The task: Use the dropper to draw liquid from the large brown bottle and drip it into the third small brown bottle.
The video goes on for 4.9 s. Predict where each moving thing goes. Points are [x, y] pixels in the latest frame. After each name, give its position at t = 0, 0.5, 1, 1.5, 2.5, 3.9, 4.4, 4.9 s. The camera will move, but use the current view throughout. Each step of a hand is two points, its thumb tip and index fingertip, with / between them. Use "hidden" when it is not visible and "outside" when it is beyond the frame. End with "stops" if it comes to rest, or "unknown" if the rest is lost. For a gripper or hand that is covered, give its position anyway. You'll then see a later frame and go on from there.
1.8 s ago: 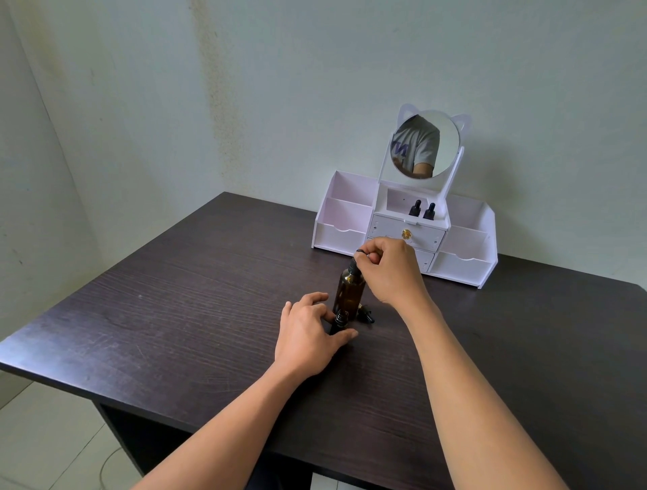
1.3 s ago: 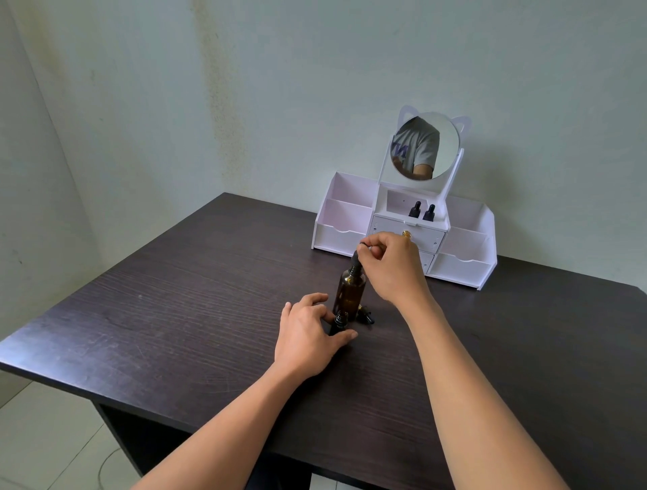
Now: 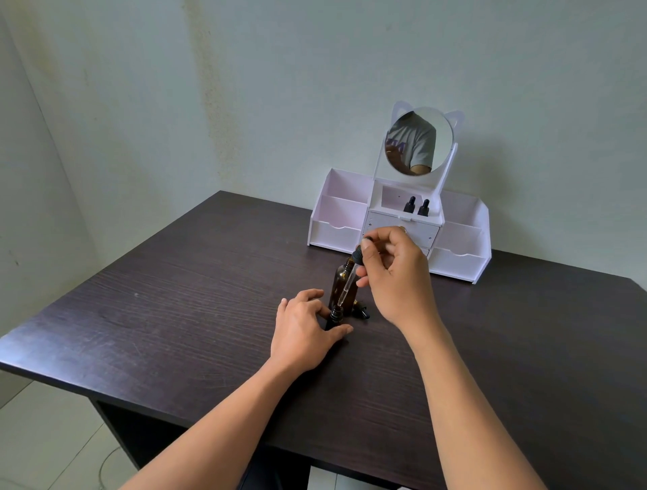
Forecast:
large black-capped glass dropper: [357, 261] [355, 261] [354, 262] [354, 262] [352, 272] [358, 240] [353, 251] [351, 258]
right hand: [366, 240]/[365, 238] [364, 241]/[362, 240] [363, 241]/[362, 241] [363, 242]/[361, 243] [349, 258]/[355, 257] [360, 222]/[362, 220] [352, 235]/[356, 236] [353, 244]/[353, 245]

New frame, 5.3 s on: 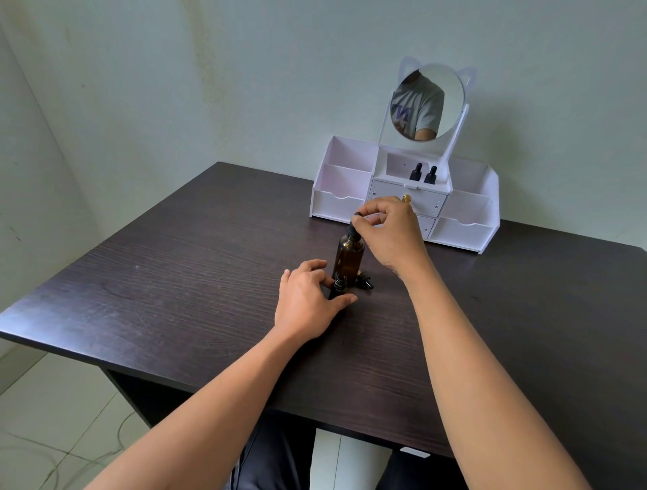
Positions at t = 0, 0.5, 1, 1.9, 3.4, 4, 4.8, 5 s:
right hand: [353, 217]/[355, 216] [355, 218]/[356, 220] [356, 219]/[359, 221] [355, 214]/[357, 216] [369, 200]/[367, 199] [365, 205]/[364, 204] [361, 211]/[359, 211] [359, 216]/[357, 216]

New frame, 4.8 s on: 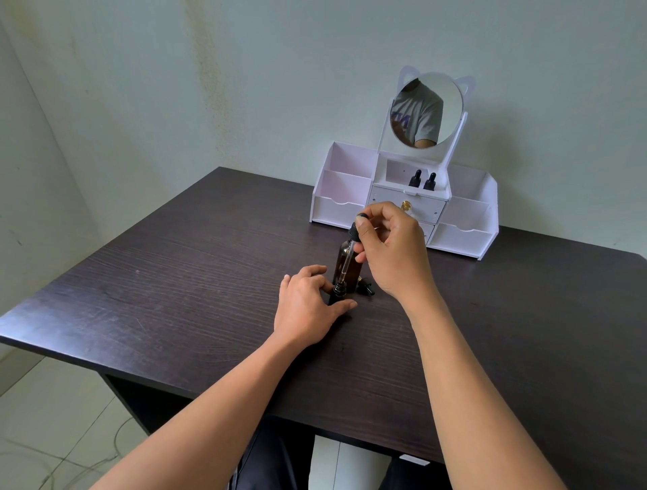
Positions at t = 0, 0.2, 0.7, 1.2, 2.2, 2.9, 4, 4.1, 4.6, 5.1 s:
large black-capped glass dropper: [355, 237] [353, 243] [353, 247] [356, 235] [362, 216] [358, 228] [355, 239] [355, 239] [356, 239] [377, 194]
right hand: [361, 217]/[359, 217] [359, 222]/[357, 222] [350, 231]/[356, 228] [355, 218]/[366, 199] [367, 198]/[367, 197] [359, 213]/[360, 212] [358, 223]/[358, 225] [355, 222]/[358, 222] [358, 222]/[359, 223] [386, 176]/[386, 176]

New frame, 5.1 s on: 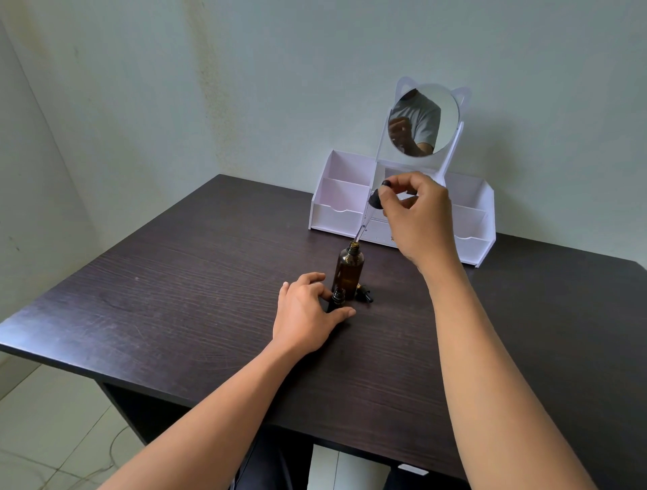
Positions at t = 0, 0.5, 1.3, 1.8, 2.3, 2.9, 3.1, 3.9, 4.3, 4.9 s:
large black-capped glass dropper: [375, 203] [378, 206] [359, 243] [358, 243] [357, 245] [354, 252] [354, 254] [352, 255] [352, 252] [382, 211]
right hand: [383, 186]/[384, 185] [391, 187]/[389, 185] [366, 225]/[367, 223] [366, 224]/[365, 223] [365, 227]/[362, 227] [352, 238]/[360, 221] [354, 240]/[359, 236] [349, 242]/[354, 235] [348, 241]/[353, 232] [383, 199]/[395, 187]

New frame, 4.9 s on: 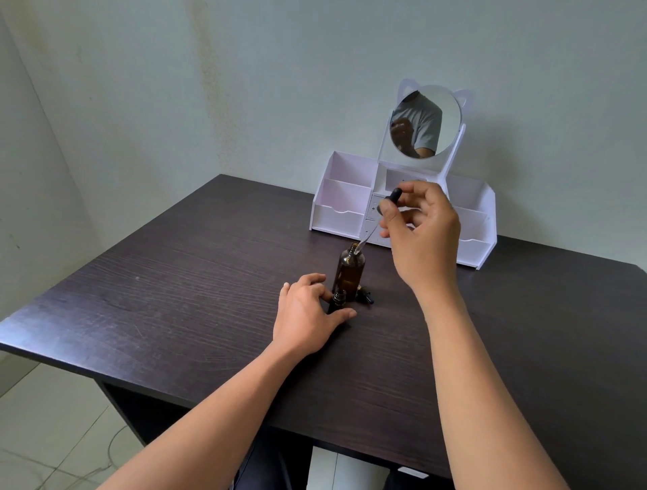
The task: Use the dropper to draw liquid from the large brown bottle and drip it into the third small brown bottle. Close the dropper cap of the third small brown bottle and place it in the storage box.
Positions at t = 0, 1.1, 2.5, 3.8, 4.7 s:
large black-capped glass dropper: [384, 212] [357, 246] stops
small black dropper cap: [364, 296] [364, 296] [353, 261] [341, 290] [341, 288]
right hand: [385, 201]/[397, 188] [375, 245]/[381, 237] [356, 265]/[348, 246] [327, 293]/[343, 281] [333, 294]/[335, 262]

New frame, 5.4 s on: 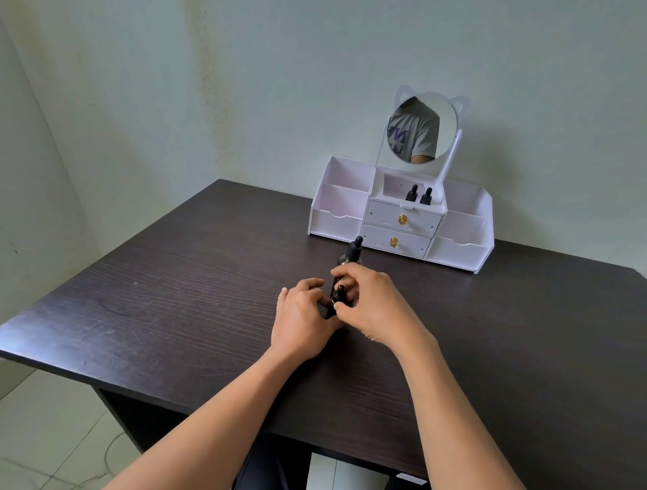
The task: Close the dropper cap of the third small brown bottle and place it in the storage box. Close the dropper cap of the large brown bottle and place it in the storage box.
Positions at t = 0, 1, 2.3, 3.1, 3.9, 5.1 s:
small black dropper cap: [339, 296] [335, 297] [335, 297] [424, 161] [399, 181] [397, 183]
small brown bottle: [332, 310] [326, 310] [326, 310] [414, 174] [394, 191] [395, 190]
left hand: [345, 315]/[330, 307] [339, 311]/[330, 292] [340, 312]/[332, 295] [361, 296]/[337, 282] [361, 293]/[338, 275] [362, 289]/[338, 278]
right hand: [336, 303]/[330, 270] [327, 292]/[332, 282] [326, 288]/[341, 294] [426, 157]/[425, 150] [398, 181]/[396, 177] [375, 209]/[373, 211]

